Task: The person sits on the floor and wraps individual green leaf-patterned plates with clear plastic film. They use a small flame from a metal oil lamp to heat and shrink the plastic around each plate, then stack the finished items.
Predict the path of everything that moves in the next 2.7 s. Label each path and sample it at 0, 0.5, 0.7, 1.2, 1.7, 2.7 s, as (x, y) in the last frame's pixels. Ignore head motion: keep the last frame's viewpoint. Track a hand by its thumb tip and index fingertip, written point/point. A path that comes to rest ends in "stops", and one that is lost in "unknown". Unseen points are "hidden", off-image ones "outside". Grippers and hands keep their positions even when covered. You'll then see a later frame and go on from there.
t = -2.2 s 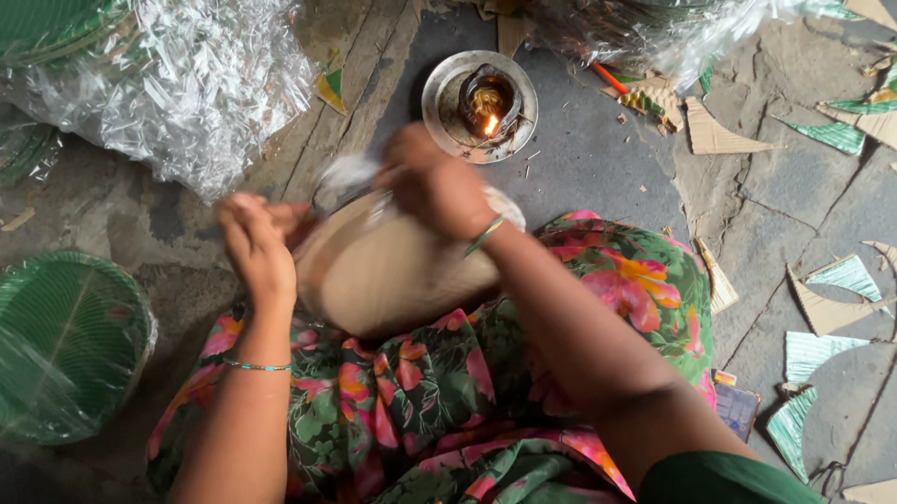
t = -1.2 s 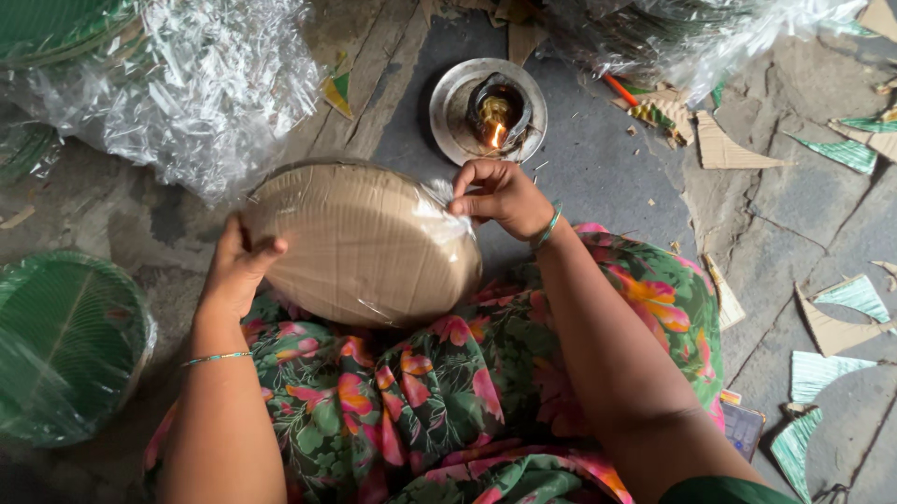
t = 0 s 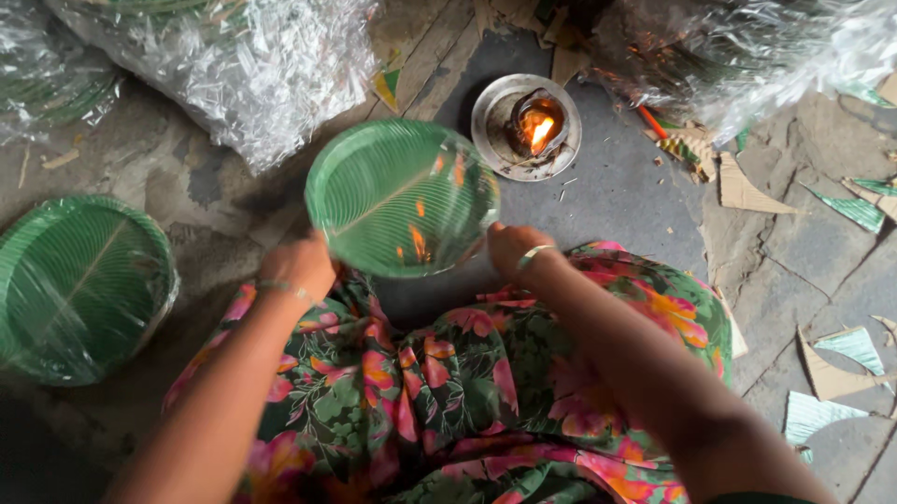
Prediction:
plastic-wrapped green leaf-patterned plate: (402, 197) (424, 65) (410, 167) (470, 218) (454, 208) (476, 217)
left hand: (318, 253)/(314, 253) (265, 131)/(267, 127) (265, 146)/(266, 155) (379, 181)/(371, 186) (354, 168)/(348, 174) (387, 205)/(368, 203)
right hand: (500, 252)/(508, 243) (522, 167)/(512, 176) (533, 170)/(525, 180) (530, 164)/(531, 160) (521, 167)/(534, 161) (530, 154)/(526, 161)

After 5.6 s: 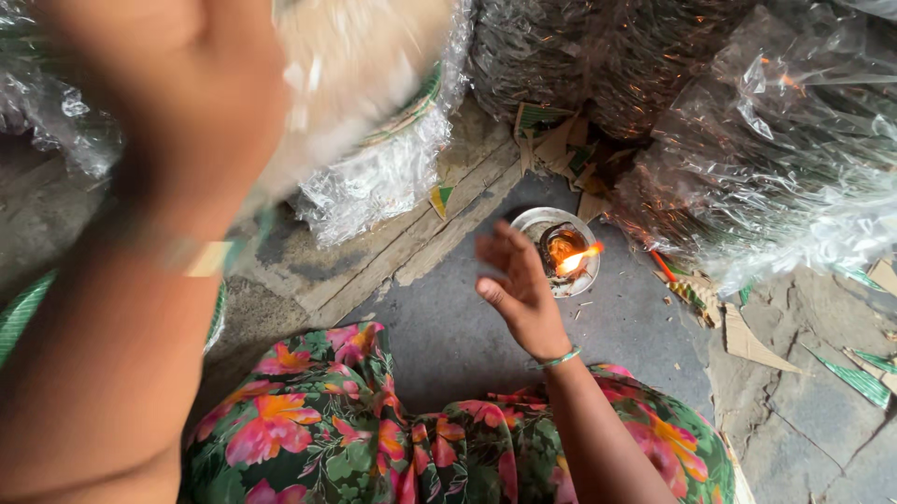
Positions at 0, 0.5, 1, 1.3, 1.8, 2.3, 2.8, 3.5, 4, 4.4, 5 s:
plastic-wrapped green leaf-patterned plate: hidden (418, 304) (434, 284) (433, 285) (452, 310) (491, 181) (471, 327) (472, 323) (475, 355) (495, 337) (474, 327)
right hand: (488, 284)/(502, 239) (564, 255)/(559, 254) (494, 347)/(517, 330) (465, 338)/(482, 346) (577, 348)/(562, 327) (541, 290)/(530, 300) (540, 281)/(538, 278) (535, 300)/(541, 285) (421, 292)/(418, 278) (556, 261)/(552, 268) (556, 282)/(555, 288)

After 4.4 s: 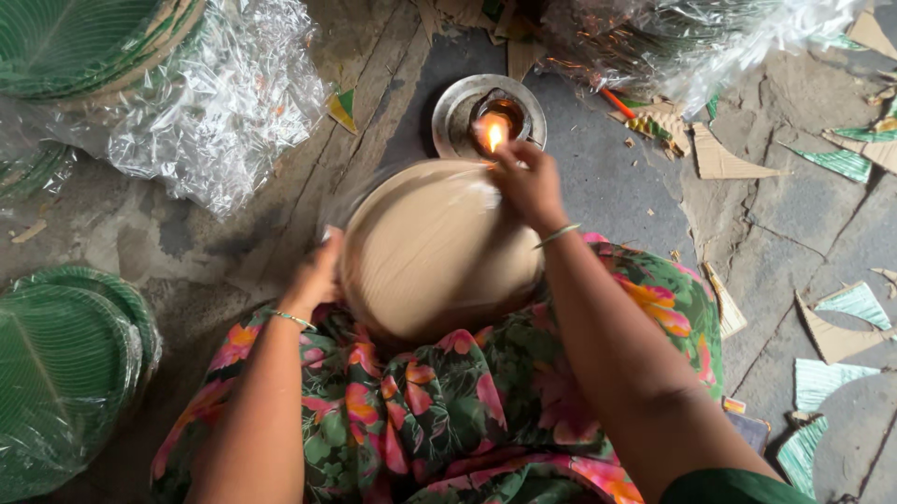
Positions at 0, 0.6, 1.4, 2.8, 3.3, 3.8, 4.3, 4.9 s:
plastic-wrapped green leaf-patterned plate: (442, 252) (416, 248) (349, 201) (405, 246) (423, 248) (398, 283) (435, 247) (318, 252)
left hand: (331, 228)/(335, 239) (353, 241)/(326, 236) (333, 278)/(296, 224) (306, 205)/(304, 210) (327, 209)/(325, 212) (377, 211)/(373, 207) (355, 237)/(357, 250) (286, 283)/(223, 234)
right hand: (480, 144)/(479, 153) (490, 167)/(491, 174) (435, 219)/(441, 198) (465, 167)/(469, 178) (487, 166)/(494, 156) (414, 219)/(406, 208) (487, 156)/(485, 164) (413, 268)/(400, 239)

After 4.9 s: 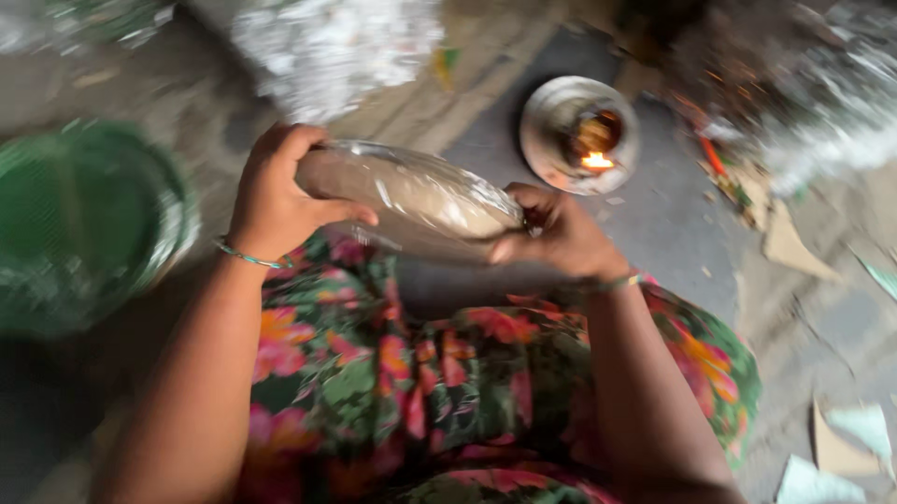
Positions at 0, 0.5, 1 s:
plastic-wrapped green leaf-patterned plate: (67, 231) (76, 208) (179, 242)
plastic-wrapped green leaf-patterned plate: (409, 200) (240, 206) (125, 211)
left hand: (364, 220)/(323, 149) (78, 269)/(52, 283) (142, 298)/(157, 303)
right hand: (495, 248)/(490, 215) (319, 266)/(299, 243) (232, 263)/(203, 263)

